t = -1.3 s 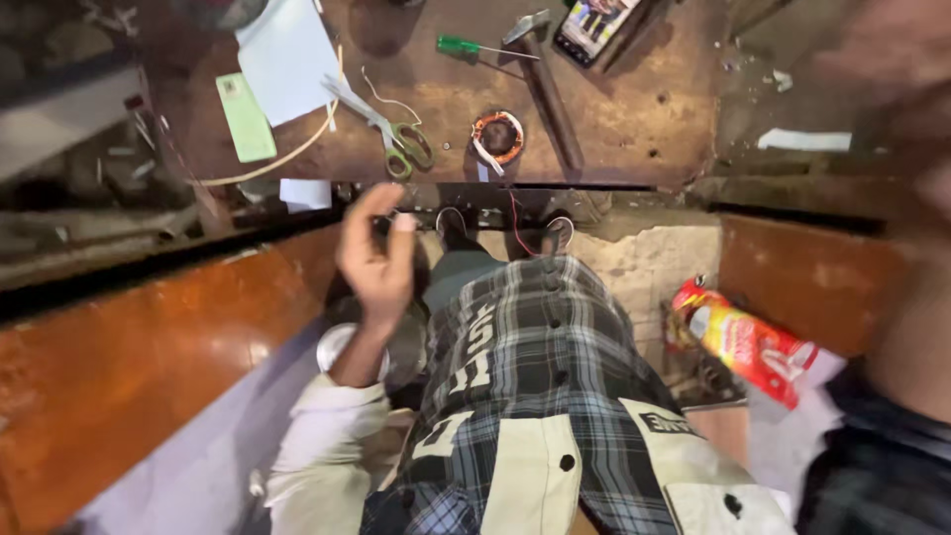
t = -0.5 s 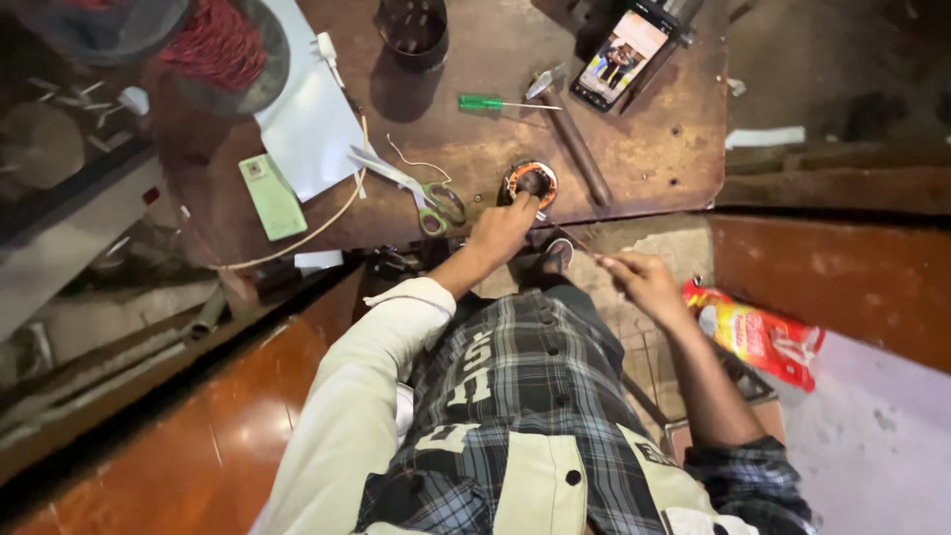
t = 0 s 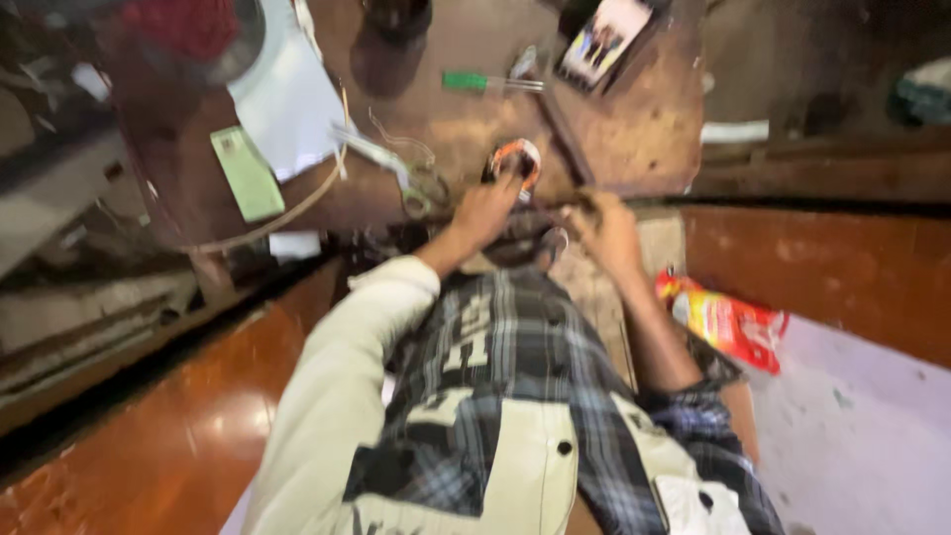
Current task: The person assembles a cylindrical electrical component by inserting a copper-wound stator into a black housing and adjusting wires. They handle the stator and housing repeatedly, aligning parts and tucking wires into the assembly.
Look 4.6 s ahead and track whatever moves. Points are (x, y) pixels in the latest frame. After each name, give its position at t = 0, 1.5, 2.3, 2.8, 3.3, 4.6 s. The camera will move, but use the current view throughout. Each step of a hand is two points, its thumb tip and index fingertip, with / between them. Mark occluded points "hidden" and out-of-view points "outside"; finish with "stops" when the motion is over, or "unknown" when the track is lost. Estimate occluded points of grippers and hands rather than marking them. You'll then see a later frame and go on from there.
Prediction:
copper-wound stator: (513, 165) (534, 188) (554, 194) stops
green-handled screwdriver: (483, 82) (483, 82) (483, 82) (555, 109) (575, 124) (343, 161)
hammer with wooden handle: (554, 119) (554, 119) (554, 119) (554, 119) (579, 118) (377, 182)
left hand: (506, 202)/(517, 183) (497, 218)/(511, 191) (424, 190)/(407, 170) (420, 179)/(396, 162) (424, 179)/(397, 162) (465, 202)/(428, 172)
right hand: (565, 210)/(581, 188) (848, 425)/(878, 394) (553, 126)/(553, 105) (549, 121)/(559, 101) (567, 138)/(581, 118) (460, 76)/(482, 32)

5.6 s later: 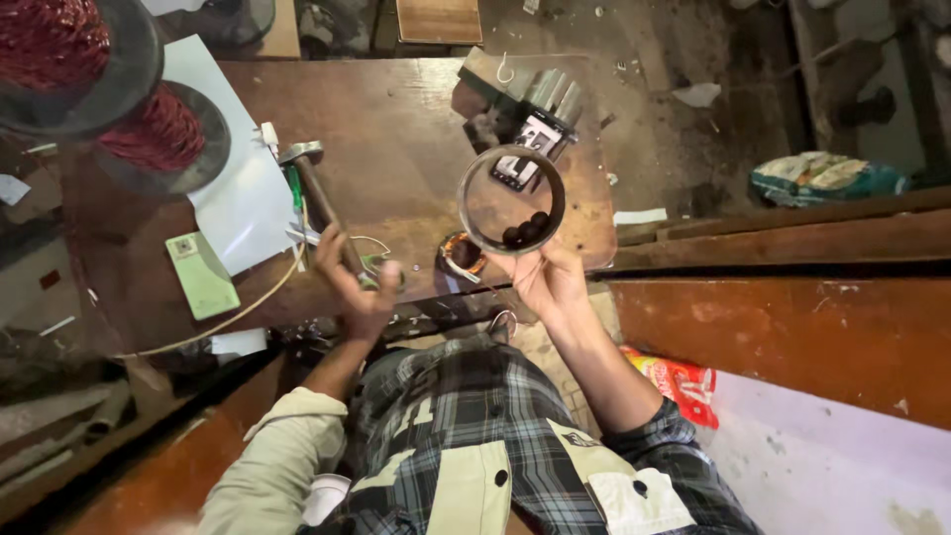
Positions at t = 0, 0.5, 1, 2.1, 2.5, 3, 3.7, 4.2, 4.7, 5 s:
black cylindrical motor housing: (511, 199) (538, 286) (585, 321) (599, 332) (503, 304) (537, 319) (538, 320) (532, 304) (551, 292) (561, 291)
left hand: (396, 267)/(344, 233) (536, 337)/(413, 218) (562, 366)/(472, 271) (552, 387)/(499, 236) (414, 237)/(504, 228) (464, 267)/(541, 224) (473, 269)/(541, 237) (462, 250)/(526, 240) (472, 237)/(532, 230) (480, 239)/(529, 234)
right hand: (547, 239)/(530, 214) (580, 285)/(555, 262) (587, 322)/(570, 274) (538, 327)/(549, 300) (502, 366)/(522, 350) (488, 378)/(508, 340) (490, 366)/(496, 332) (491, 367)/(508, 333) (548, 375)/(584, 349) (560, 368)/(597, 322)

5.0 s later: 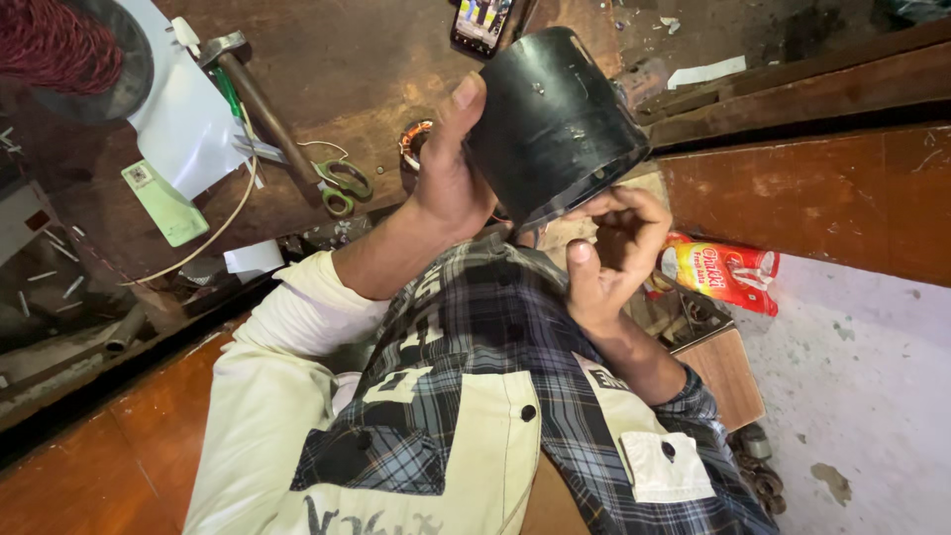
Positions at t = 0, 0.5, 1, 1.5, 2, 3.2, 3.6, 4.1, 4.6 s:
copper-wound stator: (416, 146) (416, 146) (416, 146) (416, 146) (416, 146) (416, 146) (425, 134) (430, 128) (438, 148)
black cylindrical motor housing: (553, 126) (581, 139) (600, 191) (512, 178) (258, 173) (393, 190) (397, 192) (406, 185) (442, 169)
left hand: (465, 84)/(533, 76) (501, 124)/(533, 69) (621, 279)/(546, 130) (533, 244)/(452, 123) (218, 205)/(260, 151) (400, 227)/(395, 158) (409, 227)/(395, 158) (418, 225)/(399, 157) (450, 206)/(441, 135)
right hand: (575, 246)/(624, 189) (581, 259)/(637, 153) (704, 190)/(584, 124) (607, 151)/(526, 143) (469, 185)/(465, 166) (436, 162)/(429, 148) (459, 185)/(465, 100) (483, 168)/(480, 83) (494, 179)/(493, 97)

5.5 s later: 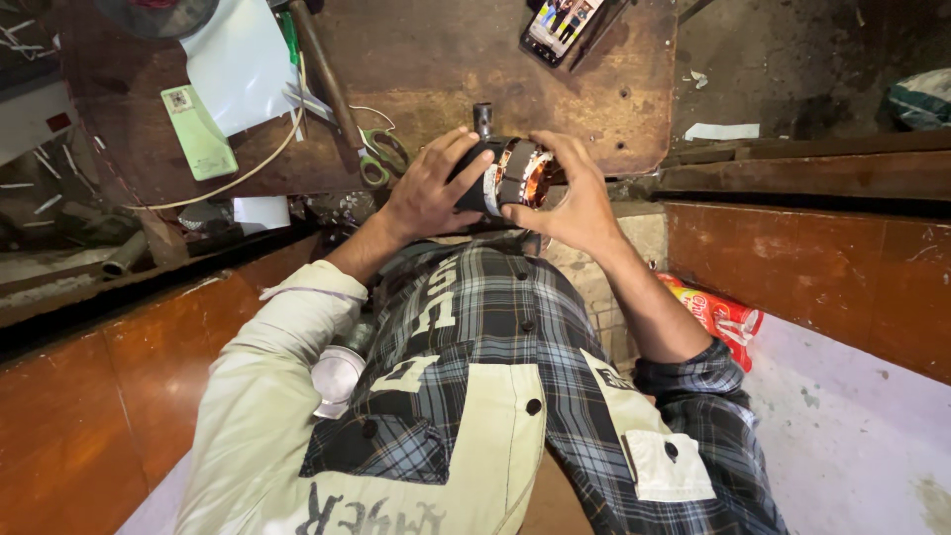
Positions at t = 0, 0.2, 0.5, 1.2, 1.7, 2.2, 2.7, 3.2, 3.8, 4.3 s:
copper-wound stator: (523, 175) (526, 176) (526, 182) (536, 180) (598, 174) (627, 220) (625, 234) (629, 236) (655, 200) (623, 209)
black cylindrical motor housing: (475, 177) (476, 179) (477, 182) (482, 187) (586, 172) (637, 239) (633, 250) (635, 251) (524, 169) (507, 167)
left hand: (481, 215)/(491, 156) (482, 216)/(491, 160) (484, 219)/(490, 164) (496, 225)/(495, 160) (534, 270)/(461, 135) (619, 310)/(596, 167) (621, 318)/(603, 193) (613, 323)/(598, 197) (502, 164)/(533, 77) (465, 147)/(520, 102)
right hand: (512, 212)/(535, 134) (509, 213)/(532, 135) (509, 220)/(526, 139) (499, 224)/(532, 138) (622, 186)/(582, 145) (634, 203)/(601, 190) (633, 226)/(591, 205) (644, 241)/(593, 201) (541, 257)/(641, 135) (539, 245)/(644, 163)

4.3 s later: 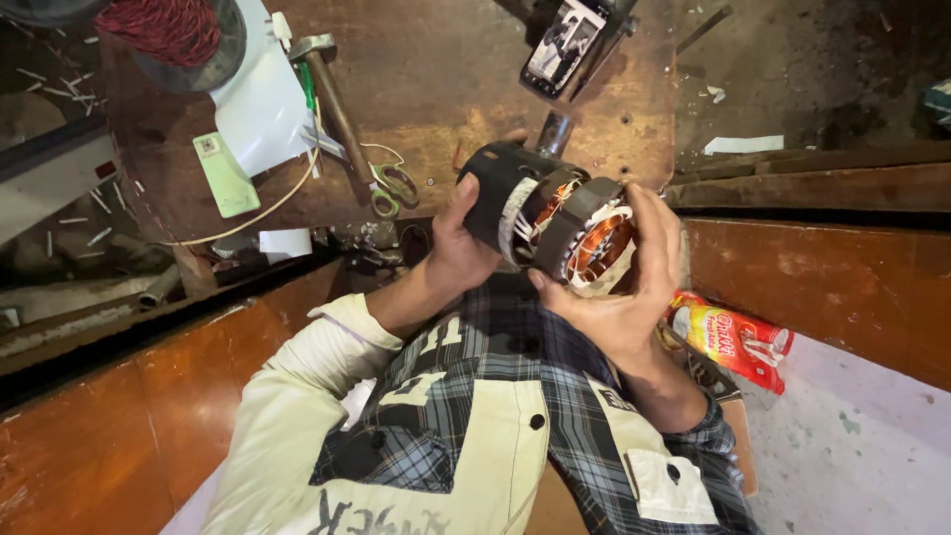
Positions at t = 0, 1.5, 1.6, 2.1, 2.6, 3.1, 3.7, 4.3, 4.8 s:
copper-wound stator: (584, 232) (576, 258) (574, 255) (564, 249) (574, 223) (622, 191) (608, 198) (434, 201) (294, 255)
black cylindrical motor housing: (508, 198) (518, 219) (516, 216) (519, 215) (512, 211) (464, 177) (430, 117) (410, 122) (410, 122)
left hand: (467, 181)/(520, 138) (493, 192)/(544, 165) (493, 190)/(548, 169) (489, 183)/(547, 182) (489, 176)/(542, 174) (447, 156)/(433, 152) (464, 140)/(424, 77) (443, 249)/(411, 171) (292, 292)/(287, 232)
right hand: (539, 269)/(632, 190) (524, 297)/(623, 197) (522, 307)/(624, 198) (516, 290)/(605, 205) (532, 281)/(612, 171) (609, 231)/(623, 173) (661, 215)/(594, 187) (500, 197)/(444, 207) (399, 201)/(396, 176)

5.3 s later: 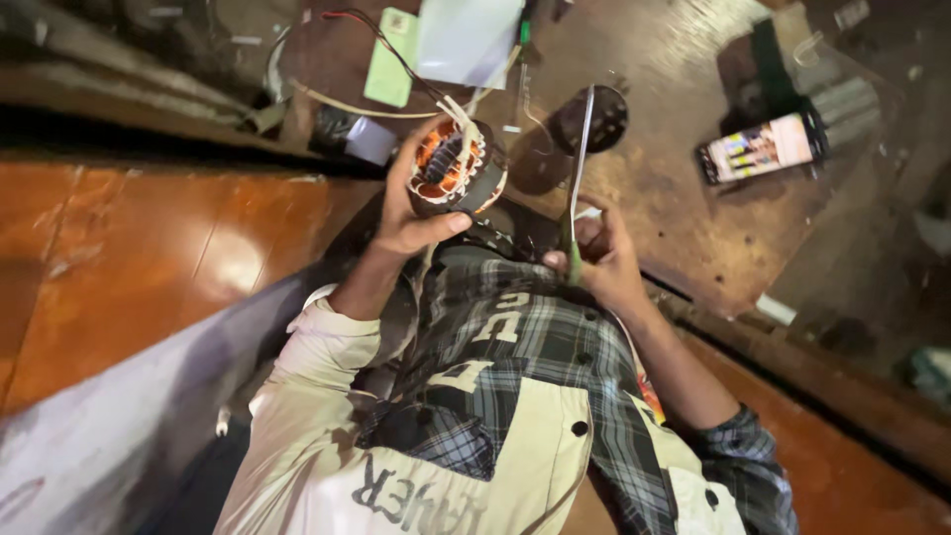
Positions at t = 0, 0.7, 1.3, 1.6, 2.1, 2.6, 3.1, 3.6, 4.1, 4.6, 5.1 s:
copper-wound stator: (456, 166) (565, 173) (566, 172) (576, 182) (582, 184) (590, 201) (579, 214) (585, 243) (581, 239) (593, 230) (595, 236)
green-handled scissors: (574, 208) (647, 250) (666, 244) (685, 244) (666, 223) (779, 235) stops
left hand: (460, 220)/(449, 119) (560, 228)/(572, 124) (564, 226)/(575, 131) (573, 232)/(586, 131) (580, 238)/(592, 133) (588, 252)/(606, 149) (577, 263)/(592, 166) (571, 292)/(597, 220) (561, 258)/(588, 210) (583, 277)/(609, 194) (582, 286)/(614, 185)
right hand: (548, 262)/(567, 202) (580, 309)/(608, 218) (573, 298)/(633, 209) (573, 288)/(637, 209) (616, 234)/(636, 206) (643, 230)/(657, 216) (628, 240)/(636, 223) (643, 208)/(637, 205) (732, 186)/(747, 166) (640, 268)/(653, 236) (640, 267)/(647, 257)

